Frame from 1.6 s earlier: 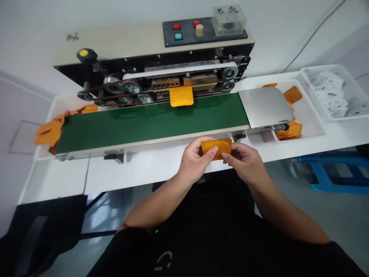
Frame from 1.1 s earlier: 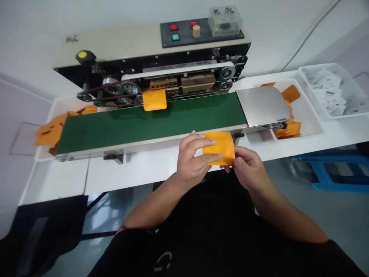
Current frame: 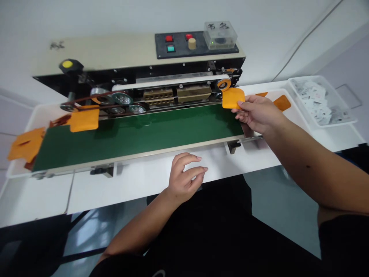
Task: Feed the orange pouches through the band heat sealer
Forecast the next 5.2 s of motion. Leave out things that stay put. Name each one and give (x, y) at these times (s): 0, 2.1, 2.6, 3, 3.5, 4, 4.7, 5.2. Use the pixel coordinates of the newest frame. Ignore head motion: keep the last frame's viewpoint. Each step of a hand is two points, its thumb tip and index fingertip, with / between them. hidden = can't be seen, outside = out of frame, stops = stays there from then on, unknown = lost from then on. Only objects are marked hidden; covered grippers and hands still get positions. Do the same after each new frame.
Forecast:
orange pouch: (233, 99) (125, 120) (125, 120) (125, 120) (125, 120) hidden hidden hidden
bunch of orange pouches: hidden (287, 129) (240, 180) (223, 177) (210, 179) (221, 175) (235, 171) (247, 171)
left hand: (200, 169)/(205, 170) (225, 181)/(233, 183) (236, 183)/(241, 173) (218, 189)/(222, 173) (212, 182)/(201, 162) (216, 187)/(213, 171) (221, 187)/(227, 182) (230, 191)/(236, 190)
right hand: (234, 102)/(240, 103) (286, 131)/(290, 128) (256, 186)/(251, 173) (227, 178)/(221, 170) (213, 184)/(215, 174) (225, 179)/(221, 169) (241, 172)/(235, 167) (256, 172)/(248, 167)

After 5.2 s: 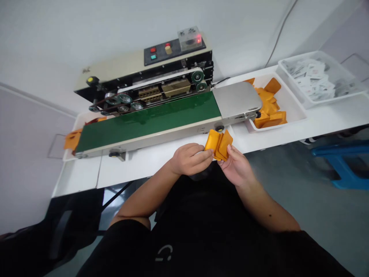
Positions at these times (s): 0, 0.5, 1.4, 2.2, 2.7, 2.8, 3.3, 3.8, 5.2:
bunch of orange pouches: (220, 145) (228, 147) (230, 145) (245, 136) (250, 134) (250, 134) (251, 134) (232, 140) (239, 136)
orange pouch: (212, 142) (216, 143) (216, 143) (217, 93) (216, 82) (215, 81) (130, 104) stops
left hand: (206, 162)/(211, 161) (211, 157)/(218, 158) (214, 151)/(215, 154) (211, 98)/(210, 102) (216, 86)/(209, 95) (215, 85)/(209, 95) (230, 113)/(224, 107) (220, 149)/(221, 146) (203, 131)/(195, 120)
right hand: (226, 144)/(222, 142) (231, 145)/(227, 143) (233, 144)/(228, 140) (251, 135)/(246, 132) (256, 133)/(252, 131) (257, 133)/(253, 131) (258, 132)/(254, 132) (236, 140)/(233, 138) (240, 136)/(241, 130)

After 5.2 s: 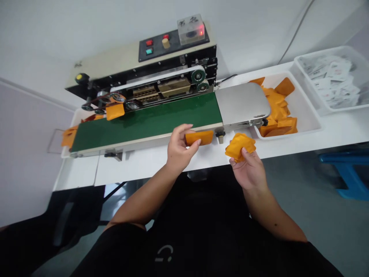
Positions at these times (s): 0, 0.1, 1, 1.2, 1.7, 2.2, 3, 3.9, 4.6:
bunch of orange pouches: (240, 147) (241, 147) (241, 151) (242, 151) (247, 148) (239, 150) (219, 158) (220, 170) (238, 160)
orange pouch: (199, 138) (200, 136) (208, 114) (218, 99) (212, 83) (100, 111) stops
orange pouch: hidden hidden hidden hidden hidden hidden hidden (215, 187) (215, 87)
left hand: (200, 141)/(192, 127) (203, 139)/(195, 124) (202, 119)/(201, 116) (207, 104)/(211, 105) (215, 88)/(208, 92) (217, 160)/(223, 151) (214, 172)/(214, 149) (208, 183)/(214, 183) (210, 93)/(206, 99)
right hand: (242, 148)/(243, 140) (242, 148)/(243, 140) (242, 150)/(242, 144) (244, 151)/(243, 145) (249, 148)/(249, 142) (240, 149)/(239, 145) (226, 156)/(223, 154) (217, 165)/(215, 168) (240, 153)/(235, 159)

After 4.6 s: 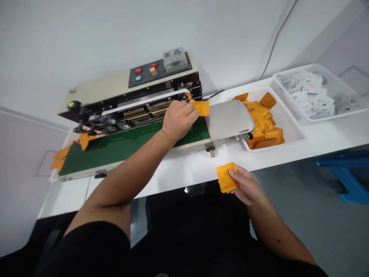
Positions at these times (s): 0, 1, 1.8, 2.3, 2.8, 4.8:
bunch of orange pouches: (227, 177) (208, 181) (184, 200) (181, 198) (180, 199) (200, 109)
orange pouch: (200, 109) (161, 120) (161, 120) (161, 120) (161, 120) hidden
left hand: (196, 114)/(194, 118) (201, 191)/(198, 178) (182, 202)/(185, 203) (181, 201)/(183, 202) (182, 201)/(183, 203) (197, 115)/(197, 117)
right hand: (228, 170)/(225, 175) (210, 174)/(210, 174) (187, 187)/(190, 186) (184, 187)/(187, 185) (182, 188)/(186, 185) (226, 162)/(222, 164)

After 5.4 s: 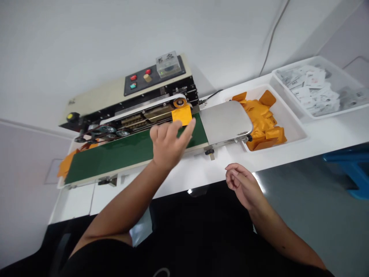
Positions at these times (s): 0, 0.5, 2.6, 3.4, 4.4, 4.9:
bunch of orange pouches: hidden hidden hidden (179, 171) (177, 176) (173, 176)
orange pouch: hidden hidden hidden (189, 168) (188, 169) (193, 140)
left hand: (190, 134)/(194, 128) (177, 178)/(179, 179) (171, 197)/(172, 182) (172, 174)/(173, 169) (169, 181)/(170, 173) (166, 180)/(170, 173)
right hand: (231, 169)/(227, 170) (223, 175)/(222, 174) unknown

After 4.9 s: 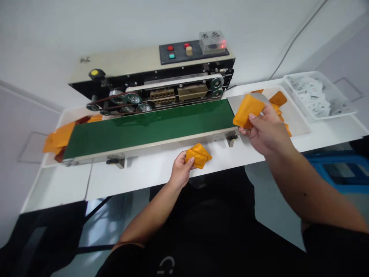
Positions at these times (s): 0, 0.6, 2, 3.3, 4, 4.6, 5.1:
bunch of orange pouches: (198, 156) (199, 159) (206, 159) (198, 156) (199, 158) (209, 154) (223, 135)
orange pouch: (249, 112) (230, 93) (174, 105) (174, 105) (174, 105) hidden hidden
orange pouch: hidden hidden (224, 145) (228, 94) (203, 99) stops
left hand: (194, 158)/(192, 154) (194, 158)/(194, 156) (204, 159)/(203, 157) (196, 154)/(197, 156) (197, 156)/(198, 156) (204, 155)/(204, 157) (207, 156)/(205, 156)
right hand: (245, 114)/(251, 108) (233, 97)/(236, 97) (228, 144)/(225, 144) (228, 99)/(232, 94) (211, 159)/(211, 151) (212, 157)/(213, 160) (224, 136)/(225, 138)

